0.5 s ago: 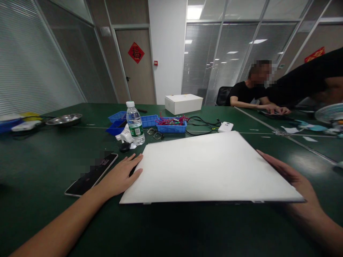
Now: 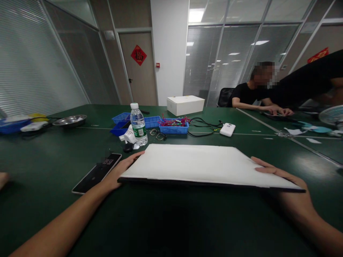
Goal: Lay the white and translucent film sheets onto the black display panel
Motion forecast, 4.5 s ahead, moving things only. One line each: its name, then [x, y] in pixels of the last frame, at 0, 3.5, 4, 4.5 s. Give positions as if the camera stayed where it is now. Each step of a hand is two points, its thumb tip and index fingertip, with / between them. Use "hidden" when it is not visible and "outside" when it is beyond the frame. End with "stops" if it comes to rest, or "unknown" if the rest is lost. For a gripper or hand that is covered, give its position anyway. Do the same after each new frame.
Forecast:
black display panel: [206, 184] hidden [192, 193] [194, 182]
left hand: [138, 162]/[145, 154] [144, 161]/[149, 162] [142, 163]/[145, 160] [147, 170]/[148, 158]

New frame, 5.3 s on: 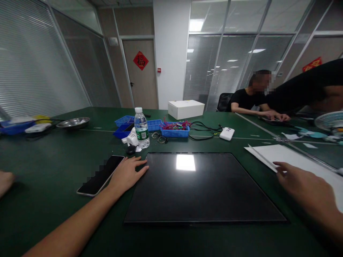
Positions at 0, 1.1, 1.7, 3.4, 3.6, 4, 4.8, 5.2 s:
translucent film sheet: hidden [202, 181] [197, 182] [190, 183] [190, 183] [190, 183] hidden hidden
translucent film sheet: hidden [294, 170] [294, 170] [222, 178] [215, 180] [213, 183] [196, 184] [197, 182]
left hand: [149, 166]/[147, 161] [152, 173]/[151, 160] [150, 174]/[151, 160] [151, 173]/[149, 161] [151, 173]/[150, 160] [151, 173]/[150, 161] [152, 172]/[151, 160] [150, 168]/[149, 163]

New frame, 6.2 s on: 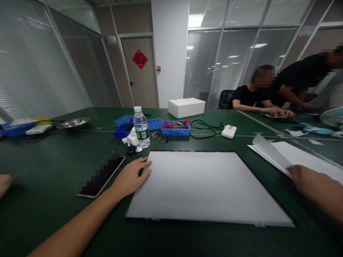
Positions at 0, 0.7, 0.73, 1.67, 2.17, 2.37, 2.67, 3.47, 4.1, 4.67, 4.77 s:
white film sheet: hidden [300, 168] [300, 168] [300, 168] [300, 168] [300, 168] [299, 167] [275, 173] [226, 180] [213, 186] [205, 188]
translucent film sheet: [297, 161] [224, 183] [219, 183] [199, 184] [198, 184] [198, 184] [198, 184] [198, 184] [198, 184] hidden hidden
right hand: [289, 169]/[293, 176] [227, 213]/[217, 208] [226, 216]/[215, 207] [240, 183]/[237, 177] [244, 179]/[241, 175] [265, 169]/[266, 162] [279, 171]/[283, 175] [253, 176]/[257, 175] [237, 188]/[231, 173] [235, 187]/[235, 173] [234, 188]/[232, 174]

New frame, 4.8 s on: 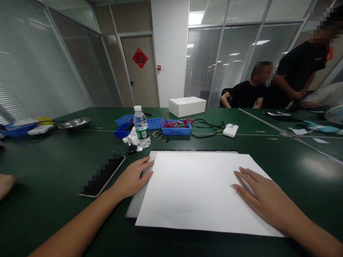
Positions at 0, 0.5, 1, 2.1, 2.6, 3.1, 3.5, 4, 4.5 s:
white film sheet: [206, 188] [204, 188] [199, 183] [199, 182] [200, 182] [198, 181] [202, 175] [204, 172] [207, 167]
left hand: [152, 172]/[153, 162] [152, 171]/[153, 159] [151, 172]/[152, 160] [150, 168]/[151, 161] [150, 165]/[144, 158] [152, 169]/[146, 158] [152, 170]/[146, 158] [142, 157]/[145, 155] [147, 169]/[154, 161]
right hand: [236, 188]/[234, 173] [247, 179]/[248, 169] [245, 180]/[240, 168] [245, 227]/[225, 194] [251, 174]/[256, 166] unknown

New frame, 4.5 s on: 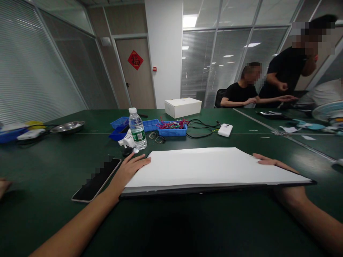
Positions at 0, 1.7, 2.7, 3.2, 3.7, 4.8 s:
black display panel: [206, 190] hidden hidden hidden [204, 189] [196, 178]
white film sheet: [203, 167] hidden [292, 166] stops
translucent film sheet: hidden hidden hidden [273, 168] [273, 168] [279, 157]
left hand: [144, 171]/[150, 162] [149, 170]/[149, 160] [149, 171]/[150, 161] [149, 170]/[150, 161] [140, 160]/[145, 159] [150, 171]/[148, 161]

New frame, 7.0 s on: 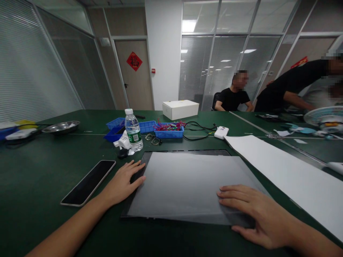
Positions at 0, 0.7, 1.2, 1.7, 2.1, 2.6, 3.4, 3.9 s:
white film sheet: [287, 171] [287, 171] [287, 171] [283, 159] [214, 175] [199, 179] [190, 181] [192, 180]
right hand: [236, 229]/[218, 202] [232, 218]/[216, 194] [267, 170]/[269, 169] [281, 169]/[287, 175] [234, 204]/[219, 196] [226, 213]/[211, 204] [233, 204]/[217, 190] [273, 172]/[276, 177]

